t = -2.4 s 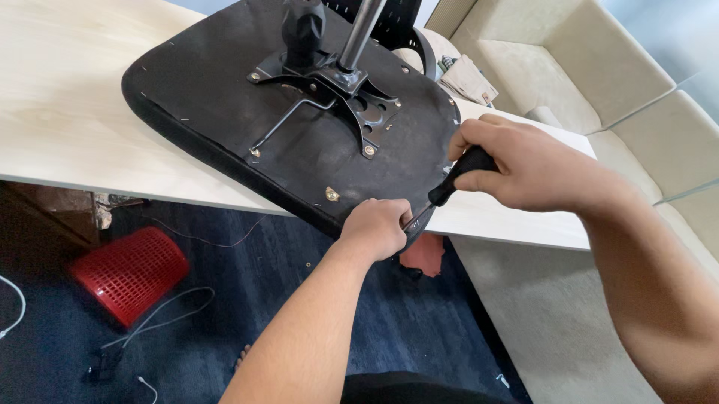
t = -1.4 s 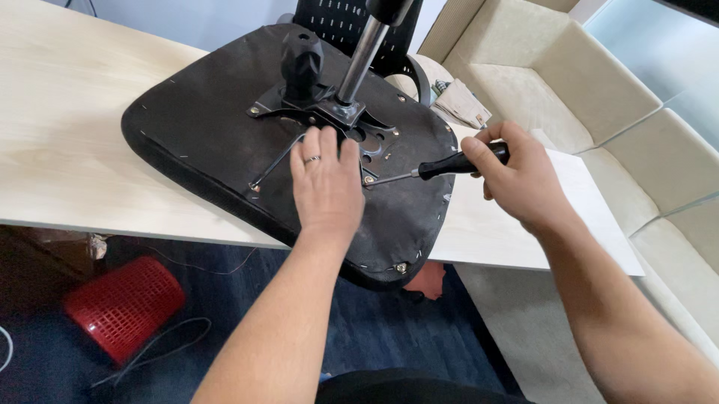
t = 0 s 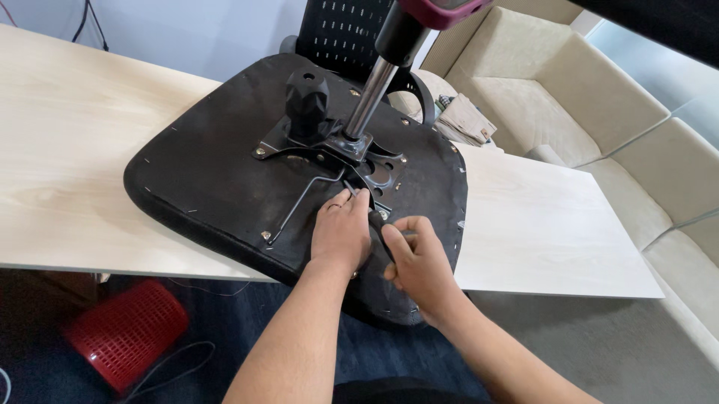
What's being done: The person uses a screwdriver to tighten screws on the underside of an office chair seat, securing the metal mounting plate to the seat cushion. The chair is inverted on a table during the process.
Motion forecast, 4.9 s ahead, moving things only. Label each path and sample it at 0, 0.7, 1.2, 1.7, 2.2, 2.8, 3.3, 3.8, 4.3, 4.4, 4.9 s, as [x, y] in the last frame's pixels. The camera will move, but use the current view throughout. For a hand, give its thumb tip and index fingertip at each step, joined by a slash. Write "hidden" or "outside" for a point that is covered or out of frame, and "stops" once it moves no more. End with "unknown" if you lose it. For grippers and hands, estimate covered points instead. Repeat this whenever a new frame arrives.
black-handled screwdriver: [376, 222] [371, 234] [364, 235] [365, 225] [372, 218] stops
left hand: [361, 217]/[364, 187] [355, 193]/[352, 196] [349, 191]/[340, 191] [352, 191]/[342, 179] [356, 190]/[346, 172] stops
right hand: [383, 230]/[389, 229] [360, 239]/[372, 210] [364, 253]/[375, 232] [384, 238]/[375, 238] [388, 241]/[391, 231] [389, 249]/[387, 239] [385, 243]/[384, 235] [396, 231]/[393, 221] [393, 237]/[391, 226] [393, 240]/[388, 233] [390, 246]/[386, 237]

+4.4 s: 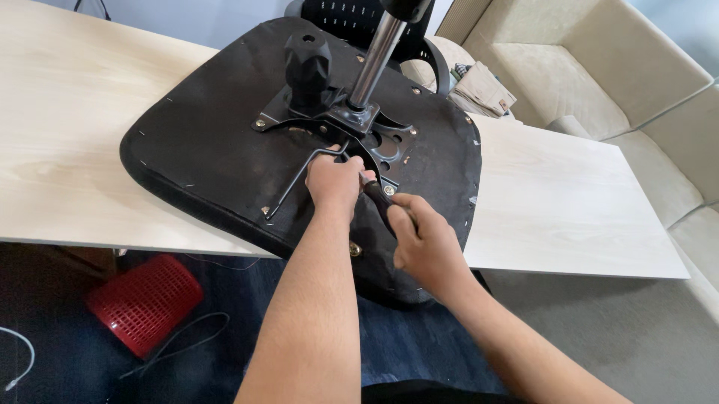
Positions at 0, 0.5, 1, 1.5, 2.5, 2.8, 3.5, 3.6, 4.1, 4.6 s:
right hand: [394, 216]/[389, 209] [390, 222]/[387, 214] [385, 225]/[387, 217] [386, 216]/[381, 211] [396, 223]/[394, 212] [379, 229]/[392, 192] [394, 219]/[389, 213] [379, 217]/[391, 187] [383, 219]/[398, 189] [395, 209]/[394, 199]

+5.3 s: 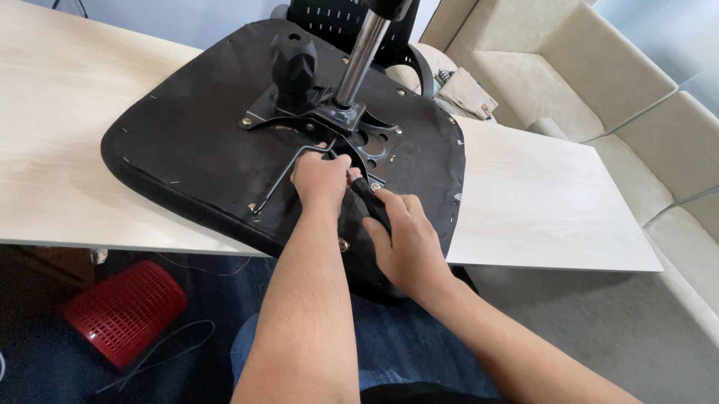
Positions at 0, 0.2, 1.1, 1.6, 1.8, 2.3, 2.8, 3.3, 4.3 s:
black-handled screwdriver: [363, 190] [365, 191] [366, 188] [365, 188] [365, 188] [367, 186] [367, 186] [368, 201] [387, 193]
left hand: [345, 157]/[334, 145] [344, 160]/[332, 149] [345, 159]/[331, 143] [344, 159]/[329, 143] [345, 159]/[329, 141] [342, 160]/[327, 142] [340, 160]/[338, 151] [350, 165]/[336, 145] [365, 166]/[363, 171]
right hand: [371, 222]/[381, 192] [385, 203]/[381, 207] [379, 207]/[384, 190] [377, 204]/[385, 189] [387, 205]/[383, 201] [372, 217]/[388, 178] [368, 219]/[387, 182] [385, 222]/[379, 219] [415, 203]/[411, 197]

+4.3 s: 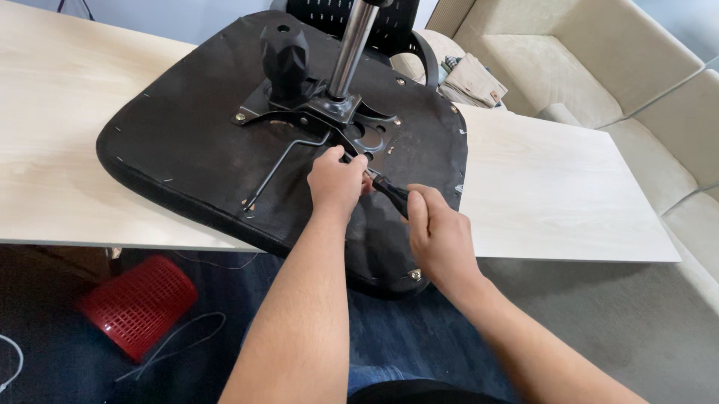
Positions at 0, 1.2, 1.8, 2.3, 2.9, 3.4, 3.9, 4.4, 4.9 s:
black-handled screwdriver: [384, 186] [420, 163] [388, 154] stops
left hand: [362, 159]/[361, 164] [374, 156]/[379, 151] [366, 149]/[372, 144] [368, 153]/[371, 151] [370, 148]/[375, 147] [368, 153]/[372, 152] stops
right hand: [412, 196]/[409, 190] [453, 163]/[465, 159] [416, 150]/[411, 157] [407, 151]/[397, 166] [398, 159]/[400, 152] [395, 161]/[401, 155] [405, 147]/[399, 159] [405, 148]/[400, 164] [391, 163]/[398, 153]

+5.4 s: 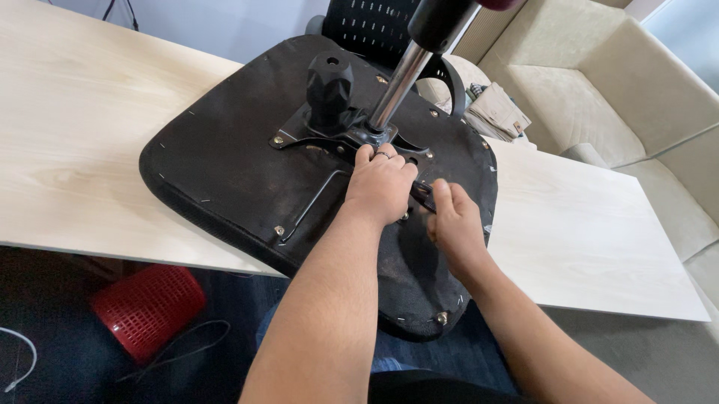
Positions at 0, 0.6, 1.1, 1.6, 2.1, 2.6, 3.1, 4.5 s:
right hand: [437, 182]/[426, 197] [427, 199]/[434, 189] [435, 197]/[435, 188] [440, 189]/[429, 197] [444, 191]/[431, 198] [433, 209]/[439, 189] [436, 207]/[435, 192] [447, 195]/[431, 208]

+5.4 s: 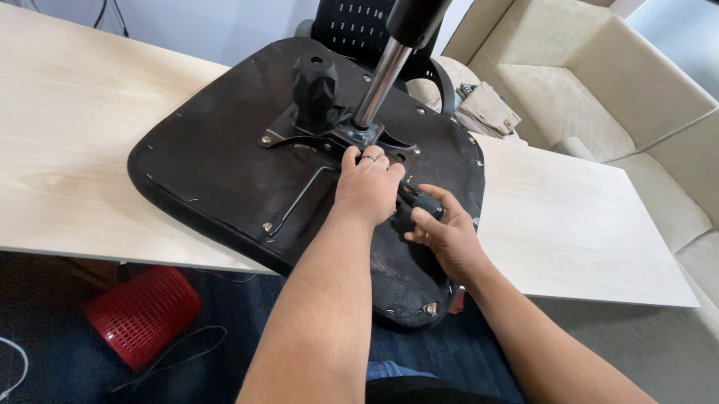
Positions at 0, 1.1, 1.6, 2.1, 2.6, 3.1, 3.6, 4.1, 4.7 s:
right hand: [422, 213]/[421, 198] [416, 211]/[420, 197] [420, 215]/[420, 201] [428, 186]/[415, 205] [427, 187]/[417, 193] [413, 207]/[418, 190] [418, 199]/[420, 188] [426, 188]/[421, 194] [417, 199]/[422, 182]

